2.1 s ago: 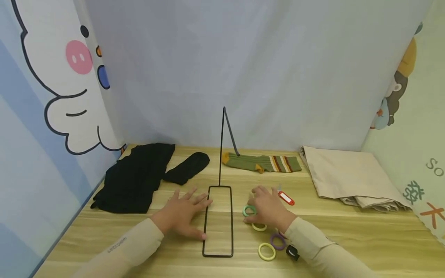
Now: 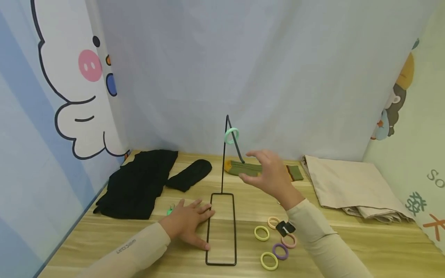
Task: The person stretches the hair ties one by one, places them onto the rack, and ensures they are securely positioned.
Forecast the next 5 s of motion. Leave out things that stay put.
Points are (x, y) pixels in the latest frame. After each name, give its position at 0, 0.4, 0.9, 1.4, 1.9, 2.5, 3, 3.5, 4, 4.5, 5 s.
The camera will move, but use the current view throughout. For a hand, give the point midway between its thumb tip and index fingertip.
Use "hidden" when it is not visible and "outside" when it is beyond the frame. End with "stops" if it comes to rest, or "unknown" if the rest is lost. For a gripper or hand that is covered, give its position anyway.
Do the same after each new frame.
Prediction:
peach hair tie: (274, 222) (274, 222) (275, 223) (267, 226) (248, 230) (243, 166) (234, 143) stops
yellow hair tie: (261, 233) (261, 233) (261, 233) (261, 233) (261, 233) (261, 233) (261, 233) (261, 233) (261, 233) (262, 233) (252, 235)
right hand: (239, 164) (258, 203) (270, 220) (263, 224) (246, 224) (243, 166) (245, 155) (254, 183) (257, 222) (259, 227) (248, 231)

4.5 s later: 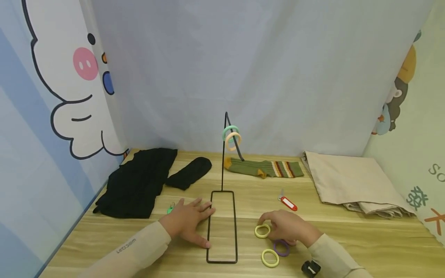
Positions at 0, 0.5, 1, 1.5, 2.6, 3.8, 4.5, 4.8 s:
yellow hair tie: (262, 230) (252, 233) (240, 226) (241, 202) (235, 149) stops
pink hair tie: (290, 238) (290, 238) (290, 238) (290, 238) (290, 238) (292, 236) (273, 232) (257, 235)
right hand: (259, 225) (249, 229) (237, 222) (239, 199) (256, 197) (284, 233) (269, 228) (255, 230)

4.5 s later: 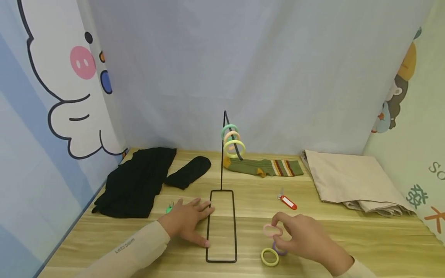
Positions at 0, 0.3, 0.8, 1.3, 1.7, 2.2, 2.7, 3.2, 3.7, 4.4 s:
pink hair tie: (273, 231) (256, 234) (248, 209) (245, 183) (243, 161) (235, 151) stops
purple hair tie: (280, 247) (280, 247) (280, 247) (280, 247) (280, 247) (280, 247) (280, 247) (280, 247) (280, 246) (261, 236)
right hand: (268, 228) (254, 230) (247, 205) (246, 181) (244, 162) (248, 171) (255, 200) (268, 230) (273, 243) (257, 232)

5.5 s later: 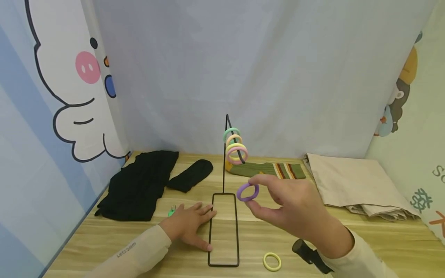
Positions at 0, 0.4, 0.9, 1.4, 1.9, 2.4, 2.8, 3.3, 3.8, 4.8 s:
purple hair tie: (248, 192) (244, 161) (238, 157) stops
yellow hair tie: (272, 262) (272, 262) (272, 262) (272, 262) (272, 262) (272, 262) (268, 261) (256, 247) (248, 237) (242, 212)
right hand: (245, 189) (243, 162) (244, 173) (247, 207) (259, 242) (269, 259) (266, 255) (253, 242) (246, 232) (240, 206)

